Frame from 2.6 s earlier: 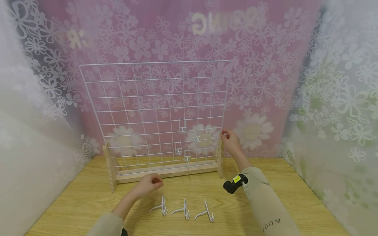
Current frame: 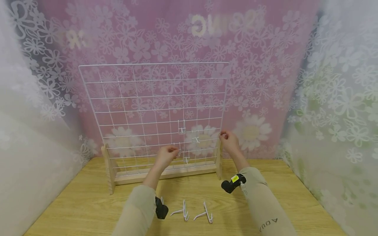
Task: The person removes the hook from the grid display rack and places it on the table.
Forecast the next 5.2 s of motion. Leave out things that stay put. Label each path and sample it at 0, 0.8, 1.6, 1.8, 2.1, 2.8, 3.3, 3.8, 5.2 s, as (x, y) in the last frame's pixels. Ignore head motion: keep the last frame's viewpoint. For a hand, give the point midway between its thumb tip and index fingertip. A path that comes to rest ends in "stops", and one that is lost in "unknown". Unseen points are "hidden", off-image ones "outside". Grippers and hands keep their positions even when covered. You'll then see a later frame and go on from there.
white wire hook: (178, 149) (178, 148) (178, 146) (179, 147) (184, 152) (191, 163) (198, 175) (205, 189) (224, 227)
left hand: (183, 150) (184, 151) (182, 150) (183, 151) (186, 155) (193, 168) (199, 180) (205, 191) (224, 226)

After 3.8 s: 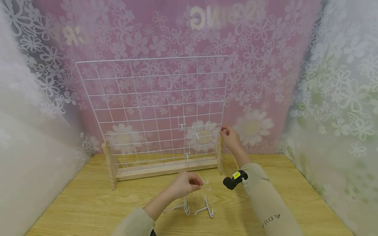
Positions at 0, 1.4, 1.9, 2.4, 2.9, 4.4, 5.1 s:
white wire hook: (206, 185) (225, 222) (226, 228) (226, 228) (223, 230) stops
left hand: (205, 187) (224, 221) (226, 228) (225, 229) (223, 230) (198, 182) (184, 149)

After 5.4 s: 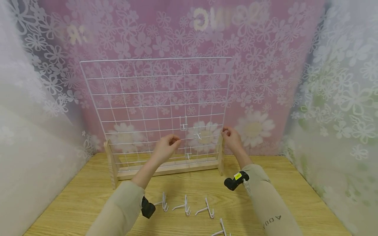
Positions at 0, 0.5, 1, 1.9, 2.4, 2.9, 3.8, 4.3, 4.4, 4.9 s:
white wire hook: (184, 124) (184, 124) (183, 123) (187, 123) (188, 122) (190, 121) (195, 137) (194, 149) (194, 151) (192, 164)
left hand: (185, 141) (187, 129) (189, 123) (193, 125) (193, 125) (194, 124) (197, 143) (196, 153) (196, 156) (193, 169)

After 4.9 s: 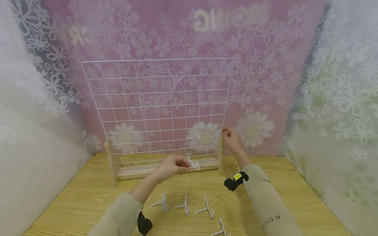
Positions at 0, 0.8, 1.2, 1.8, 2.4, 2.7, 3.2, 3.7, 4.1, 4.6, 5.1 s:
white wire hook: (193, 164) (192, 182) (192, 193) (192, 208) (194, 219) (194, 222) (195, 223) (194, 223) (194, 223) (192, 225) (192, 226)
left hand: (194, 169) (192, 187) (192, 197) (191, 210) (192, 220) (194, 223) (194, 223) (193, 224) (193, 224) (192, 224) (191, 217)

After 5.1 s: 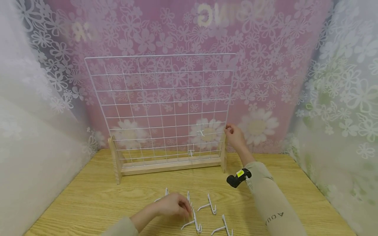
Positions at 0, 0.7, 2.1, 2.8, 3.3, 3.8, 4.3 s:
left hand: (194, 213) (189, 192) (188, 158) (191, 152) (195, 149) (197, 151) (197, 152)

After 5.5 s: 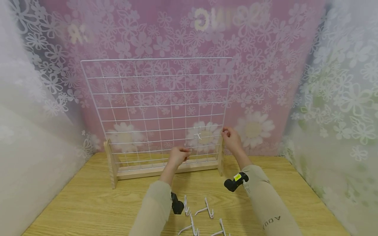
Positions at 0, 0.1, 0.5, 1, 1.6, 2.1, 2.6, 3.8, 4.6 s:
white wire hook: (190, 150) (190, 150) (190, 149) (191, 150) (190, 155) (190, 162) (188, 170) (179, 193) (174, 214)
left hand: (194, 152) (194, 152) (196, 152) (195, 153) (192, 160) (190, 167) (188, 174) (179, 198) (172, 216)

